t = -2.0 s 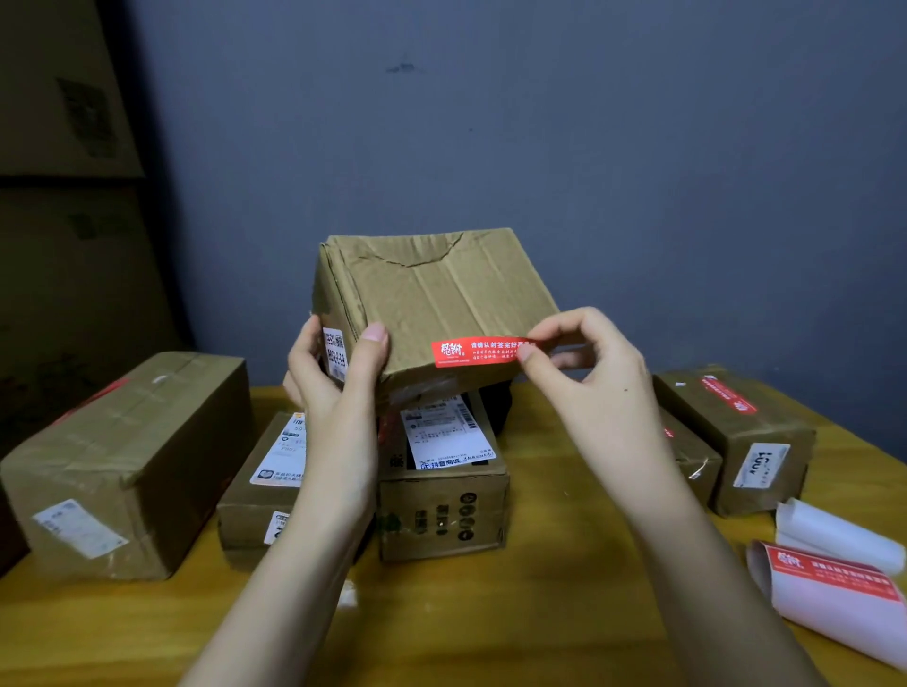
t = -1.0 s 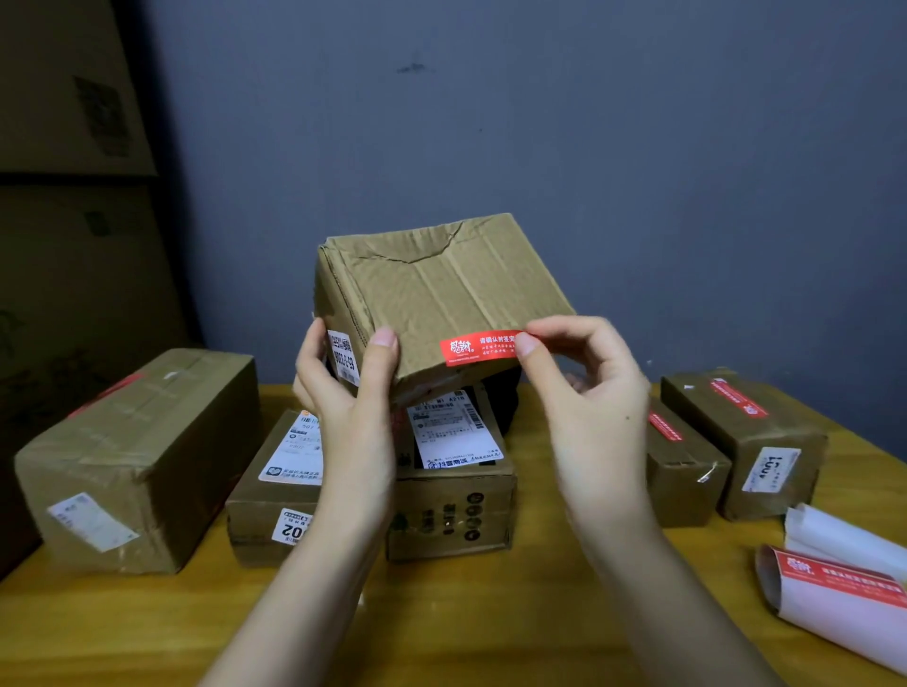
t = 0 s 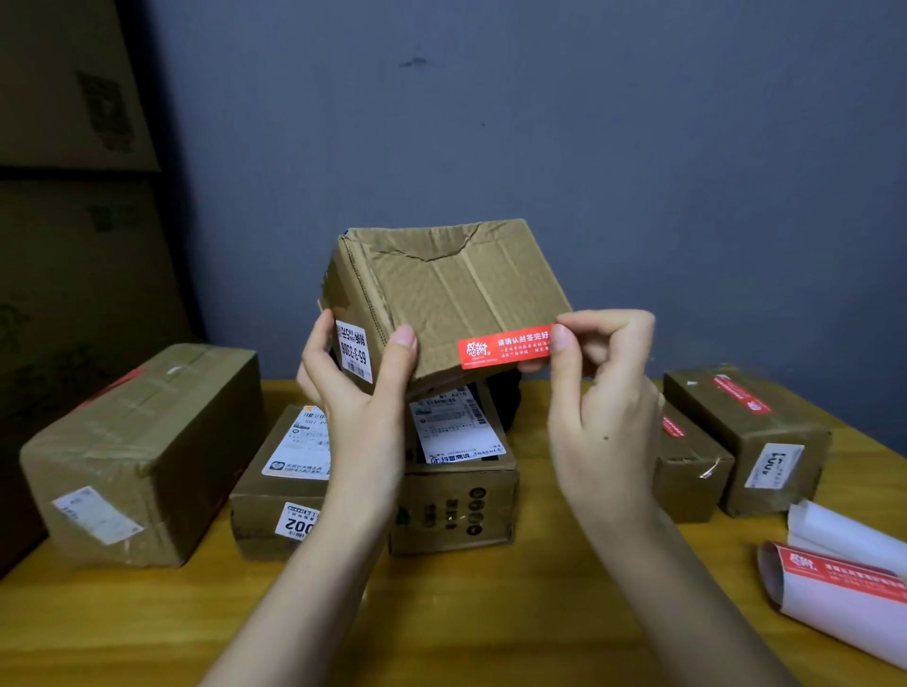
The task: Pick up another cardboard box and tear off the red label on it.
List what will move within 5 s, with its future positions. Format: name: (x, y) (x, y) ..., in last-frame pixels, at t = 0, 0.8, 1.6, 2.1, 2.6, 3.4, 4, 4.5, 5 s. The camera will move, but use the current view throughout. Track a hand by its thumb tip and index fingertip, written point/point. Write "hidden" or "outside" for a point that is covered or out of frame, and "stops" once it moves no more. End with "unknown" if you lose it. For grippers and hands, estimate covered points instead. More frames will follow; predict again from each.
brown cardboard box: (442, 307) (445, 312) (489, 344) (558, 436) (552, 580) (527, 638) stops
smooth red label: (507, 347) (511, 348) (552, 347) (638, 318) (641, 451) (577, 494) (551, 491) (527, 542) (517, 552)
left hand: (418, 332)/(339, 300) (422, 335)/(348, 302) (397, 314)/(409, 320) (472, 400)/(438, 275) (438, 449)/(450, 459) (435, 486)/(429, 470) (506, 462)/(495, 489) (483, 494)/(454, 510) (475, 500)/(435, 485)
right hand: (563, 324)/(571, 316) (567, 323)/(569, 321) (592, 292)/(581, 307) (677, 287)/(643, 284) (678, 407)/(642, 404) (626, 467)/(620, 462) (600, 466)/(602, 468) (562, 493)/(576, 517) (544, 509)/(559, 525)

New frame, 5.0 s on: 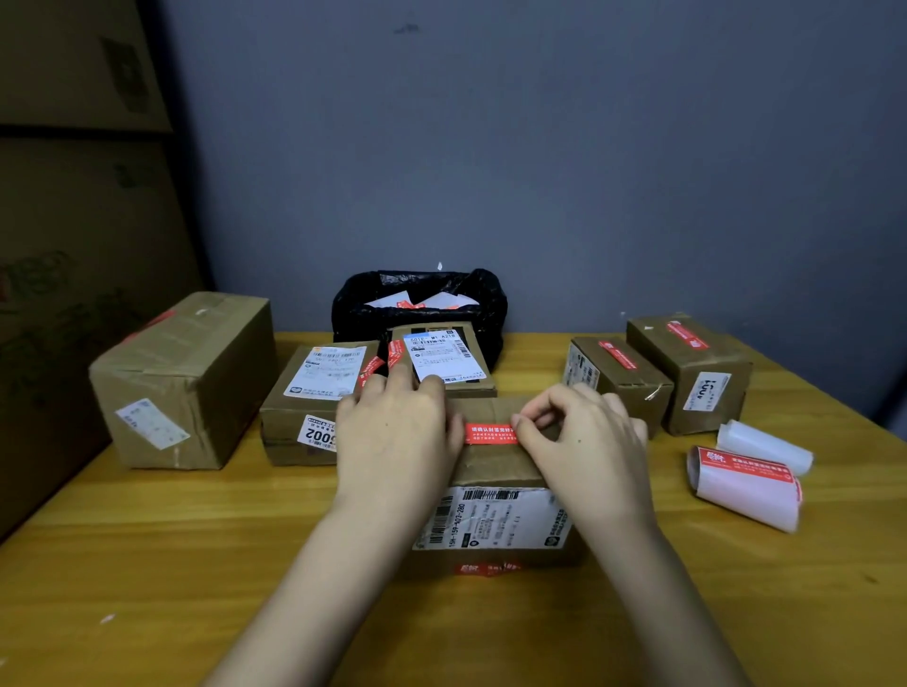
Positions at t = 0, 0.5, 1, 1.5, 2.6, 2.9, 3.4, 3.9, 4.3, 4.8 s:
brown cardboard box: (492, 489) (492, 489) (492, 489) (492, 489) (492, 489) (492, 489) (492, 489) (495, 487) (500, 484) (487, 402)
smooth red label: (489, 433) (486, 433) (488, 435) (489, 436) (489, 436) (489, 436) (489, 436) (481, 434) (494, 410) hidden
wrinkled red label: (490, 568) (490, 568) (490, 568) (490, 568) (490, 568) (490, 568) (490, 568) (490, 572) (496, 573) (511, 423)
left hand: (458, 397)/(427, 391) (458, 399)/(428, 383) (522, 522)/(505, 373) (494, 479)/(465, 379) (494, 471)/(479, 364) (483, 457)/(481, 382) (480, 488)/(437, 374) (462, 506)/(433, 396) (461, 482)/(408, 367) (397, 363)/(421, 372)
right hand: (510, 404)/(521, 415) (509, 404)/(522, 399) (487, 497)/(480, 383) (466, 491)/(494, 381) (466, 483)/(491, 367) (478, 495)/(488, 380) (475, 481)/(527, 380) (498, 494)/(529, 399) (544, 468)/(562, 405) (561, 406)/(589, 341)

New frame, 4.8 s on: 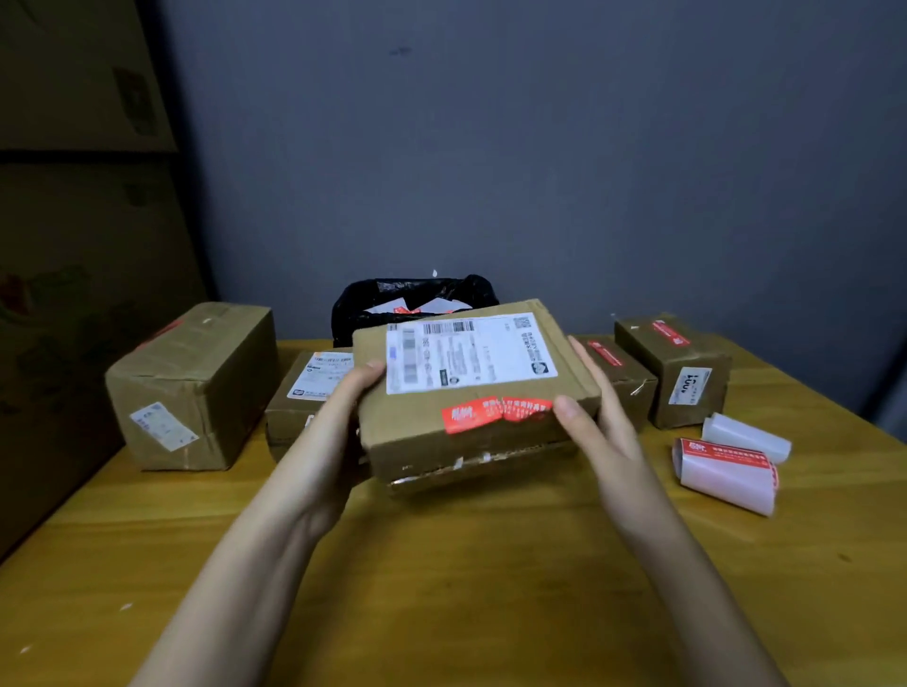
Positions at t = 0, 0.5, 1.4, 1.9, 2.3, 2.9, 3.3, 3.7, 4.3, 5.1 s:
brown cardboard box: (475, 394) (486, 399) (437, 362) (434, 368) (438, 367) (431, 362) (431, 366) (430, 367) (434, 370) (457, 376)
wrinkled red label: (497, 412) (507, 365) (460, 351) (464, 366) (467, 367) (470, 375) (483, 376) (485, 377) (483, 382) (537, 336)
left hand: (392, 361)/(416, 369) (414, 395)/(413, 341) (377, 369)/(348, 321) (377, 384)/(345, 332) (385, 389)/(343, 335) (396, 394)/(330, 331) (411, 402)/(331, 335) (411, 403)/(329, 337) (418, 409)/(334, 337) (381, 352)/(333, 307)
right hand: (542, 396)/(569, 337) (580, 358)/(572, 333) (509, 366)/(513, 348) (508, 374)/(519, 358) (510, 369)/(521, 359) (520, 369)/(522, 367) (535, 367)/(537, 358) (492, 384)/(531, 368) (492, 383)/(542, 373) (545, 330)/(585, 312)

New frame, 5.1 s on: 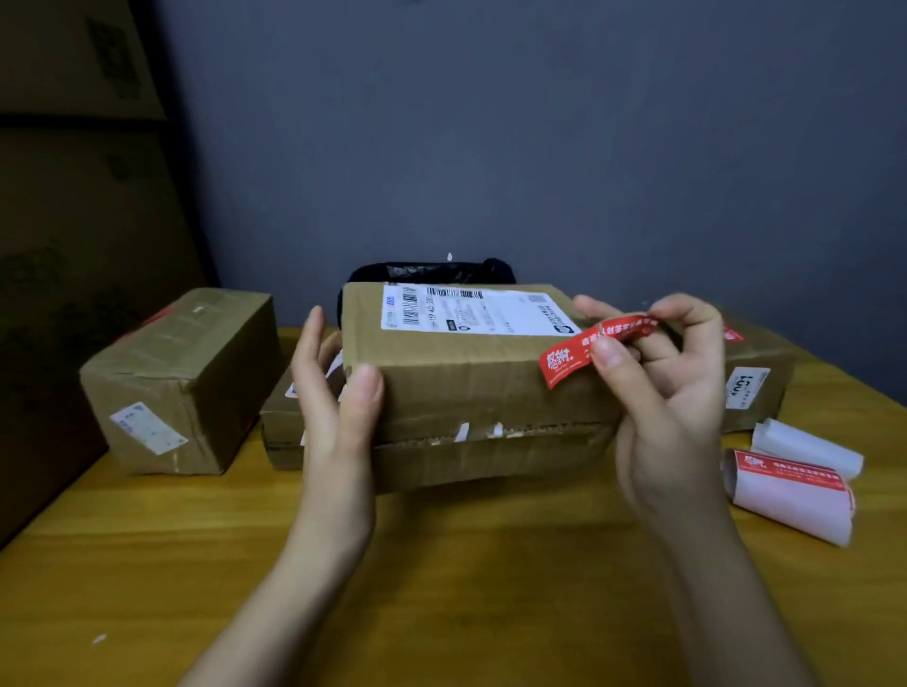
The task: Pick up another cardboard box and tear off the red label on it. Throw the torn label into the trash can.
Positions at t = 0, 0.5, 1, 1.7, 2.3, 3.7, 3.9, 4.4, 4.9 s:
brown cardboard box: (479, 382) (506, 455) (482, 503) (474, 491) stops
wrinkled red label: (595, 344) (613, 331) (544, 354) (494, 321) (481, 239) hidden (449, 224) (441, 230) hidden
left hand: (385, 361)/(330, 298) (414, 428)/(390, 377) (397, 430)/(405, 436) (472, 315)/(479, 315) (486, 237)/(483, 231) (445, 198)/(445, 202) (444, 221)/(440, 203) (440, 231)/(423, 213) (437, 230)/(426, 216)
right hand: (598, 332)/(648, 308) (610, 333)/(635, 309) (541, 353)/(565, 334) (518, 314)/(522, 297) (488, 234)/(478, 223) (446, 215)/(445, 217) (448, 219)/(445, 216) (439, 225)/(436, 222) (448, 223)/(450, 226)

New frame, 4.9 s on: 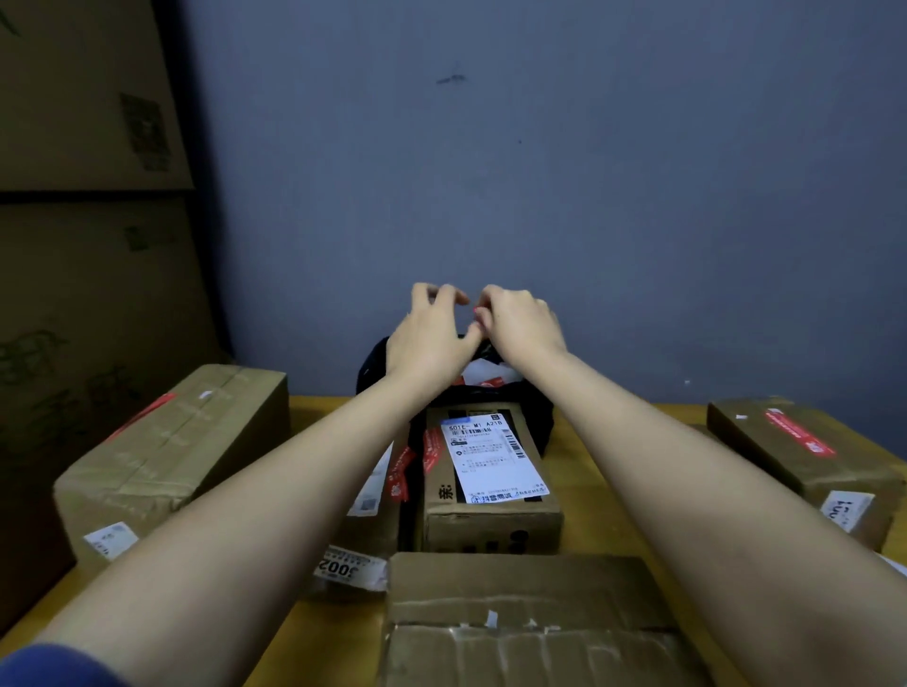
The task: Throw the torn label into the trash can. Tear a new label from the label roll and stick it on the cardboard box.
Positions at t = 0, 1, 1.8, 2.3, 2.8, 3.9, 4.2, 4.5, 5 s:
left hand: (475, 314)/(462, 297) (554, 330)/(562, 329) outside/(862, 571) outside (903, 651)/outside (900, 658)/(902, 602) (899, 674)/(897, 602) outside/(872, 584) outside/(896, 582)
right hand: (485, 305)/(485, 305) (583, 318)/(598, 328) outside outside outside outside outside outside outside

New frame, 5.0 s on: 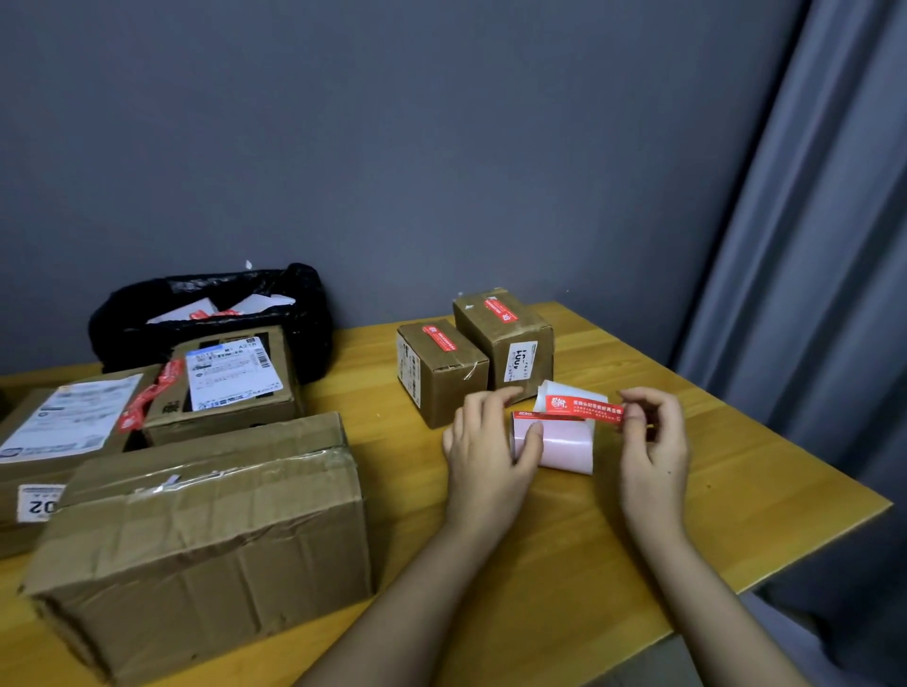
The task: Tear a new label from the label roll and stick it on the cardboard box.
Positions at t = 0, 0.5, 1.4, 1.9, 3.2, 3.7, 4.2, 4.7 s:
fresh red label: (584, 408) (540, 345) (185, 447) (192, 464) (183, 481) (186, 485) (189, 484) (209, 473)
left hand: (538, 421)/(521, 387) (501, 323)/(505, 326) (141, 430)/(134, 386) (159, 437)/(147, 392) (154, 437)/(136, 385) (146, 441)/(141, 397) (152, 442)/(127, 388) (151, 470)/(130, 362)
right hand: (631, 404)/(620, 392) (583, 337)/(580, 322) (246, 407)/(243, 390) (241, 431)/(249, 405) (223, 439)/(219, 415) (217, 445)/(213, 421) (226, 458)/(233, 436) (260, 396)/(255, 374)

